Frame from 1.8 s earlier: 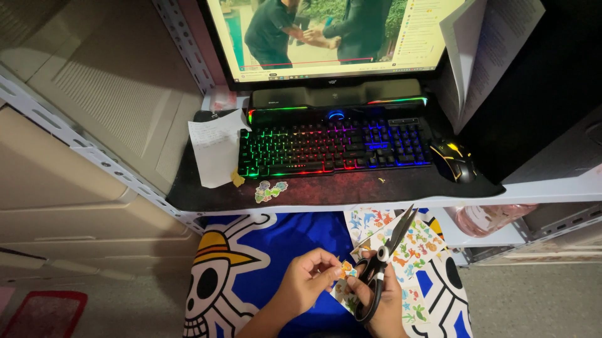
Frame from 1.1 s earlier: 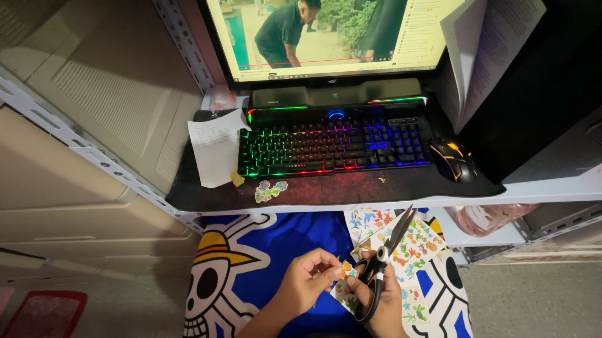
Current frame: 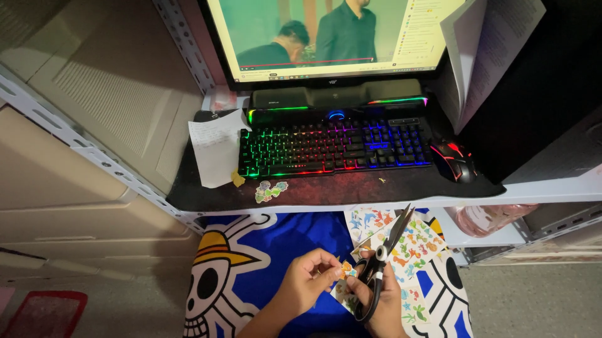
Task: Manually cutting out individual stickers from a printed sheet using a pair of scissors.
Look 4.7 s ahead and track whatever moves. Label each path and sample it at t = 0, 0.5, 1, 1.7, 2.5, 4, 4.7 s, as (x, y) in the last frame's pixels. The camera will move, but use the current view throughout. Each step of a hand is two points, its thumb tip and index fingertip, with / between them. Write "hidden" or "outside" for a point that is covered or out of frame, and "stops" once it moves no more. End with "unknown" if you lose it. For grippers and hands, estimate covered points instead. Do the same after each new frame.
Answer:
black-handled scissors: (380, 256) (379, 256) (380, 256) (381, 256) (381, 257) (385, 248) (350, 278)
small orange sticker cutout: (348, 269) (348, 270) (348, 270) (347, 270) (347, 271) (346, 264) (337, 243)
left hand: (340, 270)/(338, 270) (340, 269)/(339, 270) (340, 268)/(340, 270) (340, 272)/(339, 271) (342, 273)/(339, 275) (343, 269)/(341, 271) (331, 251)/(336, 237)
right hand: (349, 278)/(362, 254) (348, 278)/(362, 254) (349, 279)/(362, 255) (350, 277)/(363, 254) (349, 278)/(362, 255) (351, 267)/(366, 246) (349, 313)/(327, 281)

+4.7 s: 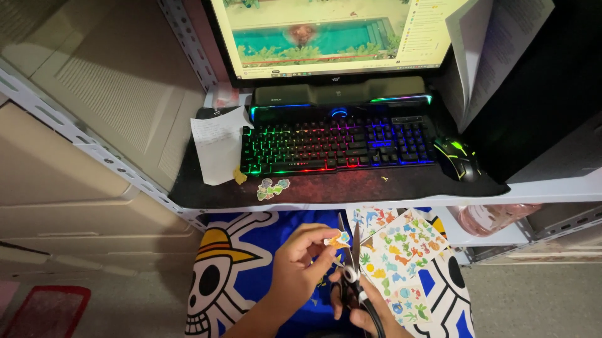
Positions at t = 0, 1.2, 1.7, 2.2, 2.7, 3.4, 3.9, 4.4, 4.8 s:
black-handled scissors: (352, 275) (353, 278) (361, 269) (385, 252) (399, 250) (353, 273) stops
small orange sticker cutout: (339, 240) (340, 250) (332, 251) (348, 281) (351, 269) (336, 244) (339, 248) (343, 250) (344, 251)
left hand: (333, 249)/(338, 235) (335, 259)/(343, 244) (324, 242)/(331, 238) (351, 273)/(356, 261) (355, 278)/(347, 274) (333, 244)/(332, 250) (339, 250)/(329, 261) (340, 251)/(333, 261) (341, 254)/(333, 264)
right hand: (351, 310)/(329, 279) (363, 311)/(333, 286) (361, 305)/(338, 275) (350, 281)/(360, 250) (361, 272)/(375, 247) (347, 310)/(330, 277) (350, 313)/(327, 280) (355, 314)/(326, 279) (357, 313)/(323, 279)

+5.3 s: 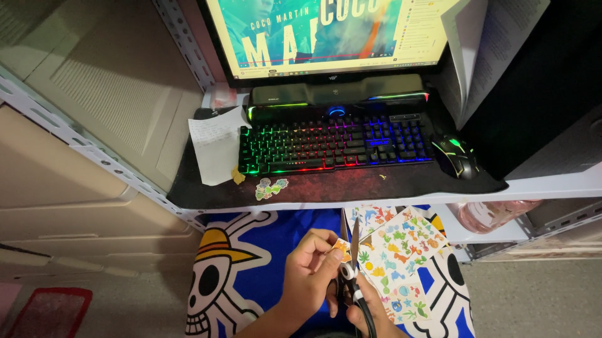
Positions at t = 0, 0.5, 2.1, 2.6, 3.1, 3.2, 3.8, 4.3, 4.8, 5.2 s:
black-handled scissors: (347, 272) (348, 271) (306, 258) (299, 249) (307, 240) stops
small orange sticker cutout: (342, 250) (343, 249) (305, 244) (300, 246) (307, 236) stops
black backlit computer mouse: (455, 157) (455, 157) (455, 157) (440, 163) (439, 148) (438, 148) (443, 146) stops
left hand: (338, 252)/(331, 263) (338, 253)/(332, 261) (293, 236)/(300, 243) (290, 242)/(302, 250) (297, 230)/(307, 233) stops

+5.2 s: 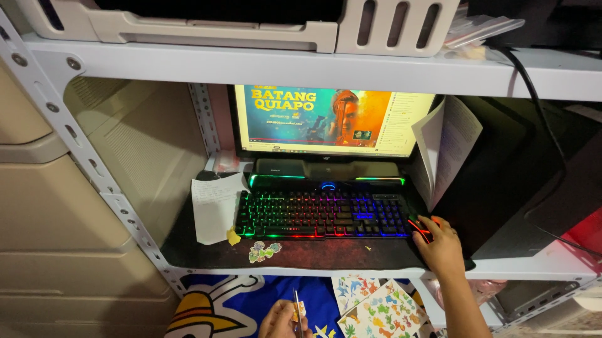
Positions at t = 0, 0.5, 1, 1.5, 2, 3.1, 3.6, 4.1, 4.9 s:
black-handled scissors: (298, 315) (298, 316) (298, 316) (299, 316) (300, 317) (299, 317) (299, 317) (300, 321) (318, 333)
small orange sticker cutout: (299, 310) (299, 311) (299, 310) (300, 310) (300, 309) (300, 310) (300, 310) (301, 311) (317, 291)
black backlit computer mouse: (424, 230) (425, 230) (425, 230) (425, 231) (426, 231) (426, 230) (427, 230) (426, 230) (428, 242)
left hand: (290, 302)/(297, 310) (290, 303)/(296, 309) (290, 303)/(296, 310) (290, 303)/(296, 309) (291, 302)/(296, 309) (291, 303)/(295, 310) (292, 303)/(295, 310) (292, 302)/(299, 309) (310, 286)/(316, 292)
right hand: (416, 233)/(420, 216) (415, 233)/(420, 216) (415, 233)/(420, 216) (415, 233)/(421, 216) (415, 233)/(421, 215) (415, 233)/(421, 215) (415, 233)/(421, 215) (416, 233)/(427, 208) outside

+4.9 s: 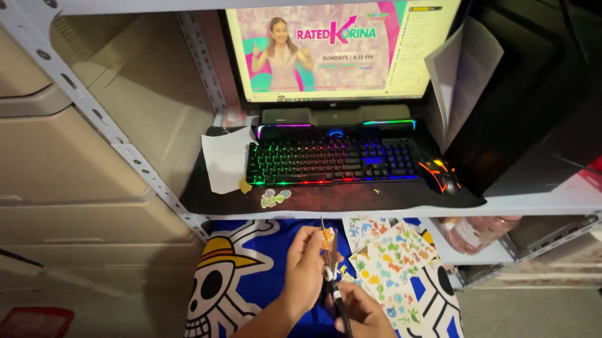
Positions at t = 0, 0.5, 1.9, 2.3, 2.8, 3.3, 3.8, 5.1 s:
black-handled scissors: (330, 277) (347, 298) hidden (349, 300) (347, 300) (346, 304) stops
small orange sticker cutout: (326, 238) (340, 261) (340, 282) (338, 283) (337, 283) (337, 284) (340, 283) (341, 292)
left hand: (319, 234)/(325, 239) (331, 259)/(335, 259) (334, 280)/(333, 286) (333, 279)/(332, 285) (331, 279)/(330, 286) (330, 281)/(328, 287) (332, 282)/(330, 290) (335, 282)/(326, 293)
right hand: (334, 324)/(331, 290) (362, 329)/(324, 307) unknown

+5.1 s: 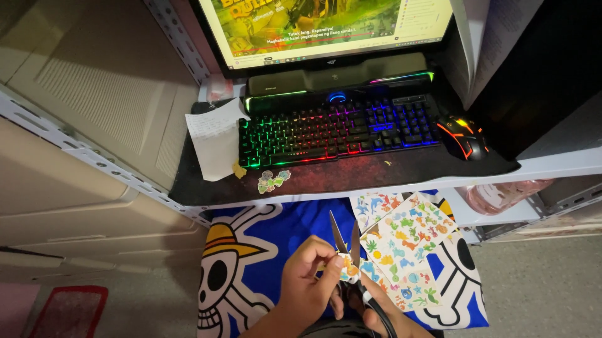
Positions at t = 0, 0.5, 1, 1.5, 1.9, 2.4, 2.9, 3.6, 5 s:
right hand: (369, 311)/(348, 264) (367, 313)/(352, 262) (364, 310)/(346, 261) (366, 311)/(323, 271) (365, 310)/(349, 265) (369, 311)/(354, 271) (368, 309)/(329, 273) (364, 320)/(327, 281) (365, 312)/(339, 273)

